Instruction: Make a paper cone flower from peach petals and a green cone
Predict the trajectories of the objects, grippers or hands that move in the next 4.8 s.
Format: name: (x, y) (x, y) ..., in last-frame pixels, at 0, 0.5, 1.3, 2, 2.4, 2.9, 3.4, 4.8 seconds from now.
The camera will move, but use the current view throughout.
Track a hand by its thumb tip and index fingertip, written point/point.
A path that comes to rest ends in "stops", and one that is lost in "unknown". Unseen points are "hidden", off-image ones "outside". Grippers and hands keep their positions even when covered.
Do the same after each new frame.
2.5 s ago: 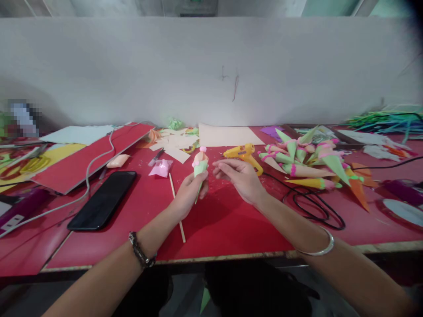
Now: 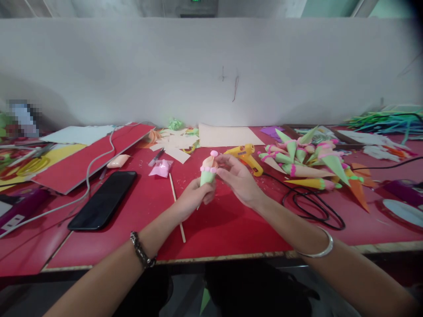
green paper cone flower with peach petals and pink top: (208, 172) (205, 174) (214, 184) (211, 188) stops
small bag of pink clay: (161, 168) (161, 168) (161, 168) (162, 166) (161, 162) (194, 180) (193, 182) (155, 171)
left hand: (215, 189)/(210, 192) (212, 183)/(213, 190) (217, 195)/(201, 204) (163, 168)/(151, 159) (166, 169)/(155, 158) (191, 190)/(196, 173) (192, 191)/(200, 179) (204, 178)/(202, 176)
right hand: (217, 170)/(217, 162) (226, 160)/(224, 165) (235, 156)/(232, 158) (227, 160)/(224, 166) (223, 164)/(222, 168) (211, 178)/(206, 171) (208, 189)/(204, 180) (211, 177)/(207, 176)

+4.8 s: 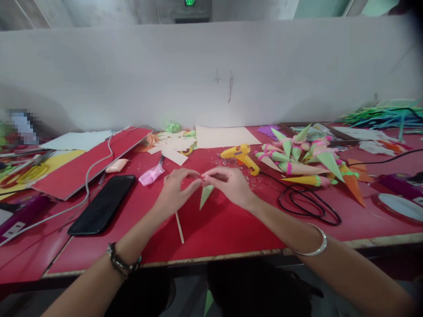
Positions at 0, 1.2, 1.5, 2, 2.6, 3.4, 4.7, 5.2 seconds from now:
green paper cone flower with peach petals and pink top: (206, 191) (196, 179) (197, 180) (199, 179) (198, 179) (207, 184) stops
left hand: (200, 180)/(199, 178) (198, 172)/(202, 174) (194, 166)/(202, 176) (197, 165)/(203, 173) (197, 165)/(203, 174) (206, 167)/(211, 169) (202, 165)/(212, 170) (202, 164)/(209, 170)
right hand: (207, 179)/(203, 178) (216, 166)/(213, 164) (212, 171)/(215, 171) (214, 168)/(211, 165) (216, 166)/(212, 170) (208, 176)/(204, 172) (210, 172)/(208, 165) (209, 175)/(209, 166)

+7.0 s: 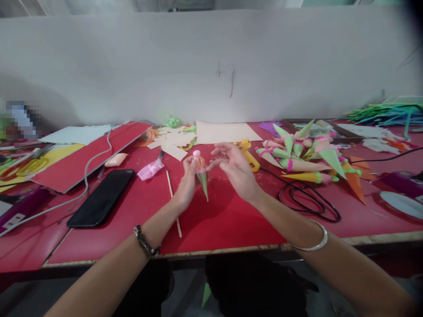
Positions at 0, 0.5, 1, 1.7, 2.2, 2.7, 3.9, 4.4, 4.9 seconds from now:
green paper cone flower with peach petals and pink top: (201, 173) (202, 176) (199, 175) (196, 170) (204, 199) (204, 210) (195, 193) (183, 186) (177, 178)
left hand: (195, 158)/(198, 161) (203, 160)/(203, 163) (197, 158)/(201, 168) (202, 166)/(198, 162) (214, 206)/(215, 187) (213, 211)/(216, 196) (209, 197)/(207, 172) (197, 185)/(194, 181) (182, 169)/(179, 173)
right hand: (219, 166)/(217, 149) (225, 170)/(224, 151) (211, 169)/(211, 157) (212, 173)/(211, 160) (199, 201)/(197, 193) (201, 197)/(197, 194) unknown

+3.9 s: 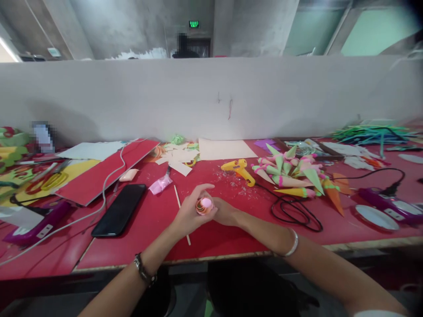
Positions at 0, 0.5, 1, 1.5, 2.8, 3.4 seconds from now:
green paper cone flower with peach petals and pink top: (204, 206) (195, 200) (190, 195) (193, 194) (193, 183) (292, 156)
left hand: (215, 210)/(214, 189) (206, 200)/(203, 196) (196, 187)/(191, 190) (198, 188)/(193, 193) (189, 181)/(183, 167) (181, 179)/(184, 171)

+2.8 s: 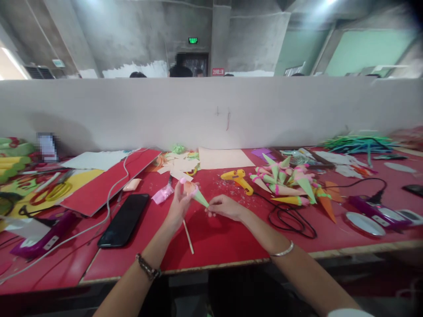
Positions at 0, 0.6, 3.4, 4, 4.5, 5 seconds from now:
green paper cone flower with peach petals and pink top: (196, 193) (285, 167) hidden hidden hidden hidden
stack of peach paper sheets: (225, 158) (225, 158) (225, 158) (224, 158) (225, 158) (217, 123)
left hand: (192, 191)/(185, 177) (184, 189)/(186, 180) (203, 218)/(207, 217) (202, 219)/(206, 218) (202, 220)/(205, 217) (200, 217)/(205, 215)
right hand: (207, 207)/(205, 212) (309, 171)/(307, 171) (202, 166)/(204, 164) (202, 167)/(205, 165) (203, 165)/(206, 163) (222, 115)/(223, 115)

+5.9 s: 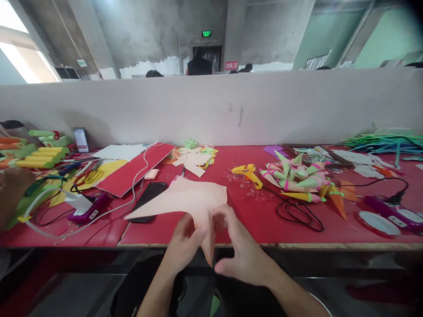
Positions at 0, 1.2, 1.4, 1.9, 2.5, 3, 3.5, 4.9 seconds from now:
stack of peach paper sheets: (188, 201) (193, 195) (193, 184) (192, 185) (198, 183) (192, 207) (183, 222) hidden
single peach paper sheet: hidden hidden hidden hidden hidden (220, 202) hidden (209, 211)
left hand: (207, 221)/(208, 213) (207, 204)/(200, 223) (210, 202)/(212, 215) (215, 216)/(217, 211) (221, 220)/(222, 216) (201, 221)/(201, 217) (171, 242)/(172, 239) unknown
right hand: (206, 272)/(211, 218) (227, 208)/(226, 219) (225, 210)/(219, 211) (223, 222)/(215, 205) (221, 227)/(219, 207) (243, 207)/(243, 215) unknown

